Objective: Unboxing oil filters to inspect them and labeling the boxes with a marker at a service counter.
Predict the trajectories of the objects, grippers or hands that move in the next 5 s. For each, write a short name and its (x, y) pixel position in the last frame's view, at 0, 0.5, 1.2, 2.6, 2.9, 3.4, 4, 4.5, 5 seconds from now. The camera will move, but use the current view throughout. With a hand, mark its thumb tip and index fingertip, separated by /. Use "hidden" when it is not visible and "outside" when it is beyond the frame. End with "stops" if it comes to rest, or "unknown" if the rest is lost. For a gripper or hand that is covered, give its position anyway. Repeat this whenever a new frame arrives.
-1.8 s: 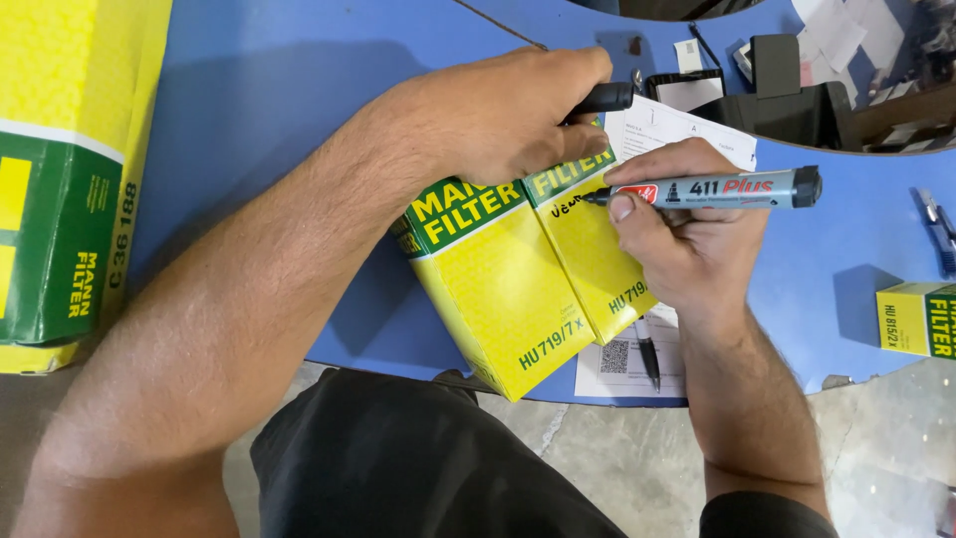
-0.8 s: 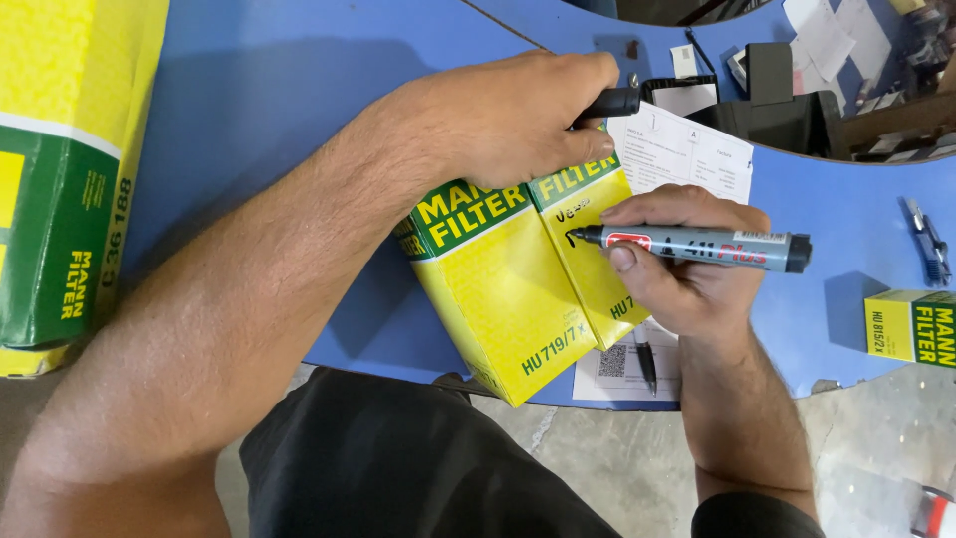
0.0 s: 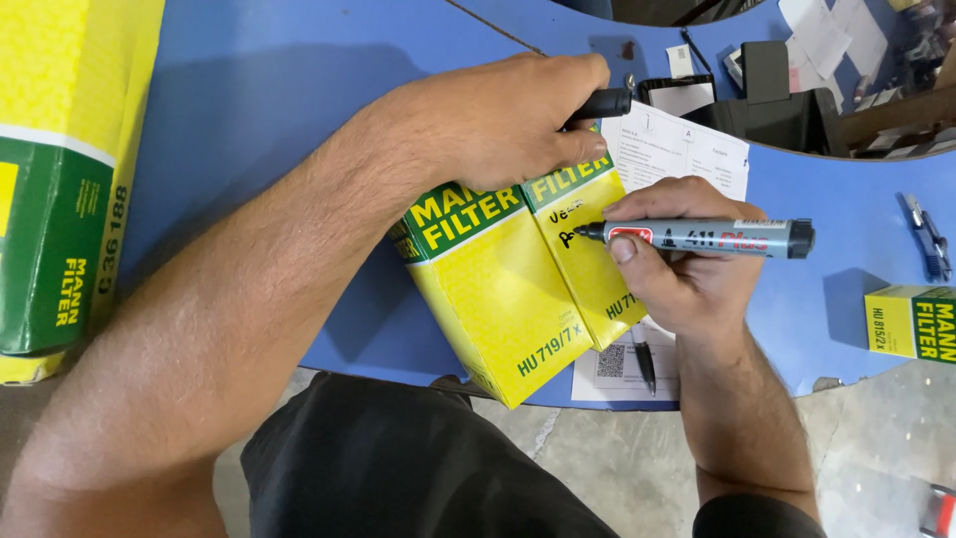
grey permanent marker: (696, 236) (705, 233) (714, 226) (592, 276) (596, 275) (604, 275) (613, 267) (637, 264) (606, 302)
Mann HU 719/7x oil filter box: (590, 251) (590, 250) (589, 246) (587, 187) (587, 186) (586, 187) (586, 185) (592, 197) (596, 208)
right hand: (618, 236)/(621, 210) (627, 231)/(629, 209) (639, 223)/(639, 205) (521, 275)/(523, 240) (527, 275)/(527, 240) (533, 274)/(535, 243) (541, 262)/(543, 233) (564, 264)/(569, 229) (537, 303)/(536, 268)

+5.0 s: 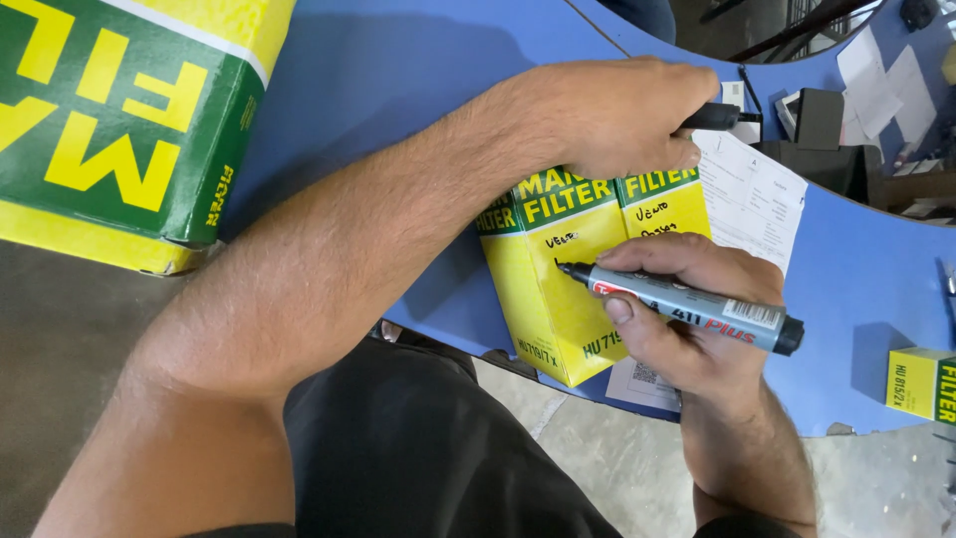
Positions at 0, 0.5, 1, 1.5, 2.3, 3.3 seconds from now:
grey permanent marker: (681, 303) (692, 296) (691, 295) (709, 290) (711, 286) (819, 218)
black marker cap: (713, 117) (713, 116) (713, 117) (712, 115) (709, 116) (698, 135)
Mann HU 719/7x oil filter box: (666, 218) (665, 217) (664, 217) (663, 214) (665, 212) (697, 255)
right hand: (613, 294)/(615, 262) (622, 289)/(630, 253) (621, 288)/(626, 255) (638, 275)/(641, 246) (641, 270)/(649, 242) (769, 186)/(791, 171)

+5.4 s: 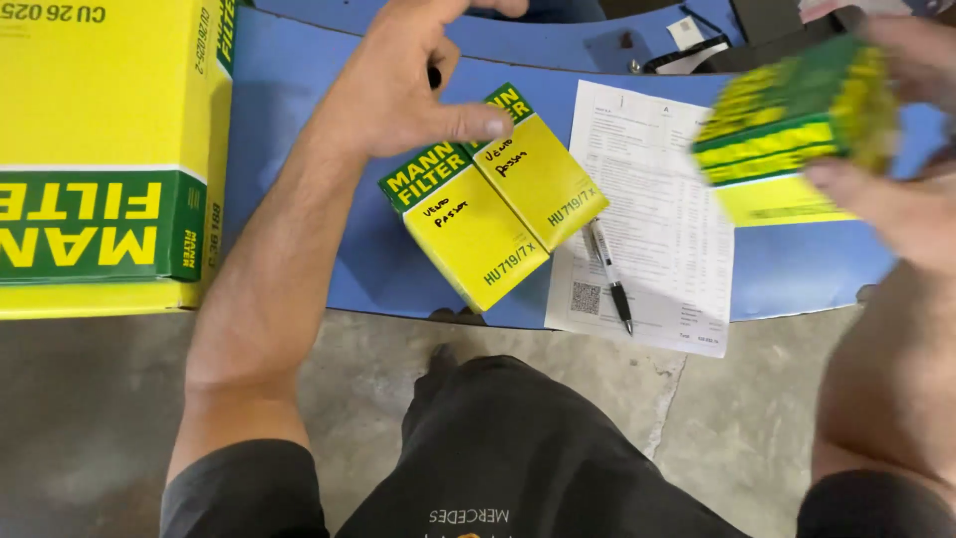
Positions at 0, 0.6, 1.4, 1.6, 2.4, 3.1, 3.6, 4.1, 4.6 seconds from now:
grey permanent marker: hidden (619, 66) (605, 85) (601, 84) (616, 73) (634, 59) (639, 39) (572, 67) (546, 98)
black marker cap: (433, 75) hidden hidden hidden hidden hidden hidden (385, 58) hidden
Mann HU 815/2x oil filter box: (795, 134) (537, 146) (534, 142) (532, 142) (532, 137) (529, 133) (528, 130) (522, 145) (522, 145)
left hand: (515, 123)/(520, 16) (493, 187)/(538, 71) (493, 185)/(542, 59) (492, 183)/(541, 58) (491, 182)/(539, 58) (488, 182)/(543, 59) (491, 180)/(546, 61) (323, 42)/outside (326, 81)/outside
right hand: (811, 162)/(879, 24) (651, 79)/(577, 81) (574, 152)/(563, 126) (571, 148)/(563, 121) (582, 140)/(573, 111) (597, 125)/(589, 99) (596, 103)/(592, 73) (597, 100)/(617, 41) (572, 118)/(582, 76)

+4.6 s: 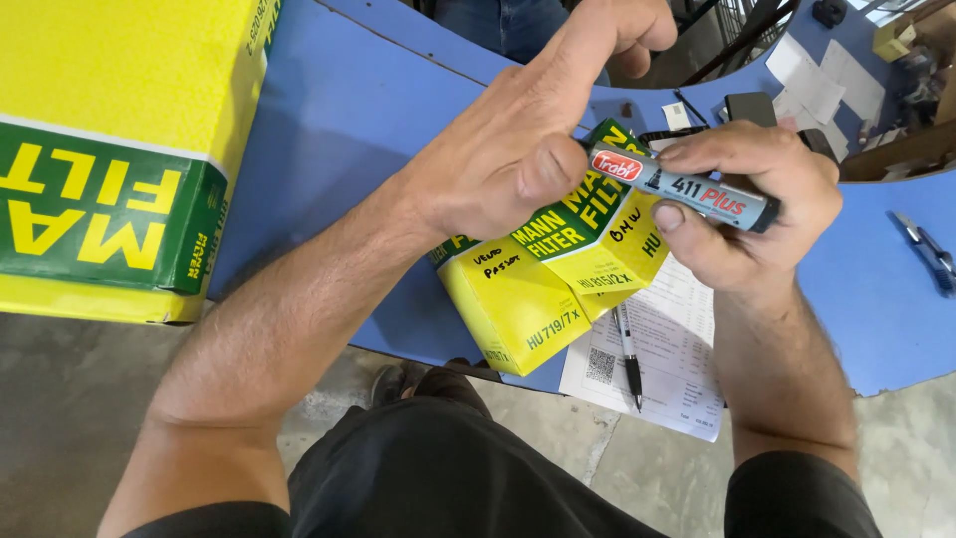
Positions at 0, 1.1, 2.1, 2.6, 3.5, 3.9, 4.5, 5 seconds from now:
grey permanent marker: (675, 187) (382, 172) (561, 204) stops
Mann HU 719/7x oil filter box: (605, 300) (605, 300) (651, 229) (692, 100) (648, 139) (648, 139) (657, 141) (642, 140)
Mann HU 719/7x oil filter box: (511, 296) (511, 296) (547, 214) (572, 158) (600, 129) stops
Mann HU 815/2x oil filter box: (597, 221) (597, 221) (631, 133) (643, 190) (568, 251) stops
left hand: (551, 154)/(664, 49) (359, 190)/(358, 171) (538, 275)/(483, 159) (617, 276)/(501, 126) (540, 324)/(473, 139) (706, 175)/(699, 10) (654, 183)/(645, 77) (642, 219)/(636, 72)
right hand: (665, 202)/(678, 162) (714, 250)/(710, 114) (675, 171)/(577, 165) (693, 213)/(621, 137) (661, 275)/(704, 129) (724, 201)/(690, 106) (653, 206)/(653, 119) (618, 211)/(649, 111)

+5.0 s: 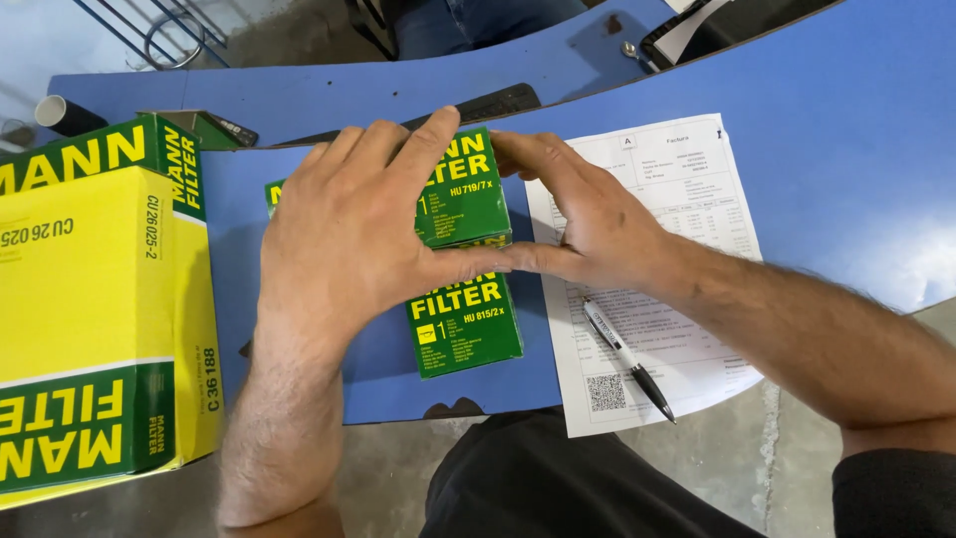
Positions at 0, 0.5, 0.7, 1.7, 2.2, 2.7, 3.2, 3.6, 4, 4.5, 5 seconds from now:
Mann HU 719/7x oil filter box: (460, 191) (457, 194) (454, 196) (467, 197) (479, 192) (466, 204) (464, 256) stops
Mann HU 815/2x oil filter box: (463, 321) (463, 321) (463, 321) (463, 321) (463, 321) (463, 321) (463, 321) (477, 355) (523, 323) (541, 323) (379, 163)
left hand: (519, 262)/(444, 110) (354, 159)/(352, 120) (415, 219)/(405, 153) (416, 228)/(404, 217) (441, 255)/(394, 234) (431, 250)/(405, 224) (496, 429)/(448, 352) (500, 404)/(462, 395) (523, 400)/(470, 387) (512, 392)/(492, 352) (413, 262)/(232, 64)
right hand: (494, 260)/(492, 133) (498, 260)/(488, 140) (500, 258)/(491, 139) (503, 257)/(500, 147) (508, 258)/(504, 147) (530, 250)/(489, 153) (578, 215)/(523, 115) (571, 211)/(532, 111) (517, 216)/(495, 156) (525, 176)/(527, 103) (548, 160)/(551, 81)

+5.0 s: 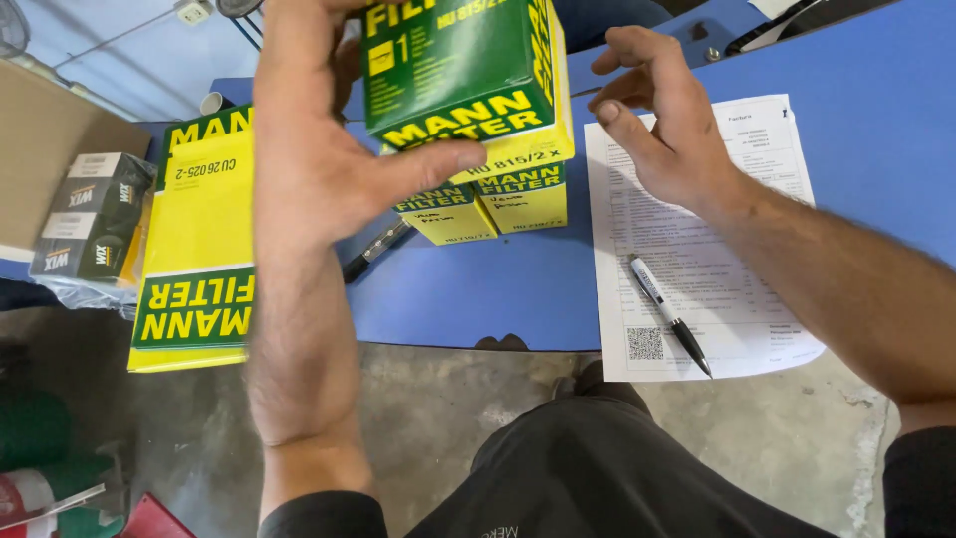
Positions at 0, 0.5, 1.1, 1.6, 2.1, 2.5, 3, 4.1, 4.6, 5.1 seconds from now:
Mann HU 719/7x oil filter box: (524, 194) (524, 194) (524, 194) (524, 194) (524, 194) (524, 194) hidden hidden (541, 165) hidden
Mann HU 719/7x oil filter box: (445, 209) (445, 209) (445, 209) (423, 185) (430, 208) (470, 282) (517, 229) (531, 219) (525, 232) (531, 237)
Mann HU 815/2x oil filter box: (466, 82) (494, 82) (493, 75) (493, 75) (493, 75) (493, 75) (493, 75) (483, 72) (476, 69) (495, 87)
left hand: (483, 148)/outside (501, 164)/outside (418, 240)/(379, 88) (423, 232)/(398, 110) (437, 241)/(389, 129) (481, 349)/(436, 227) (551, 297)/(470, 177) (505, 160)/(486, 98) (477, 149)/(441, 86) (496, 181)/(466, 99)
right hand: (605, 107)/(613, 42) (614, 112)/(608, 51) (602, 113)/(600, 51) (605, 108)/(607, 45) (607, 115)/(603, 47) (613, 115)/(600, 54) (600, 148)/(564, 76) (563, 261)/(567, 103) (577, 317)/(550, 117) (569, 295)/(556, 111)

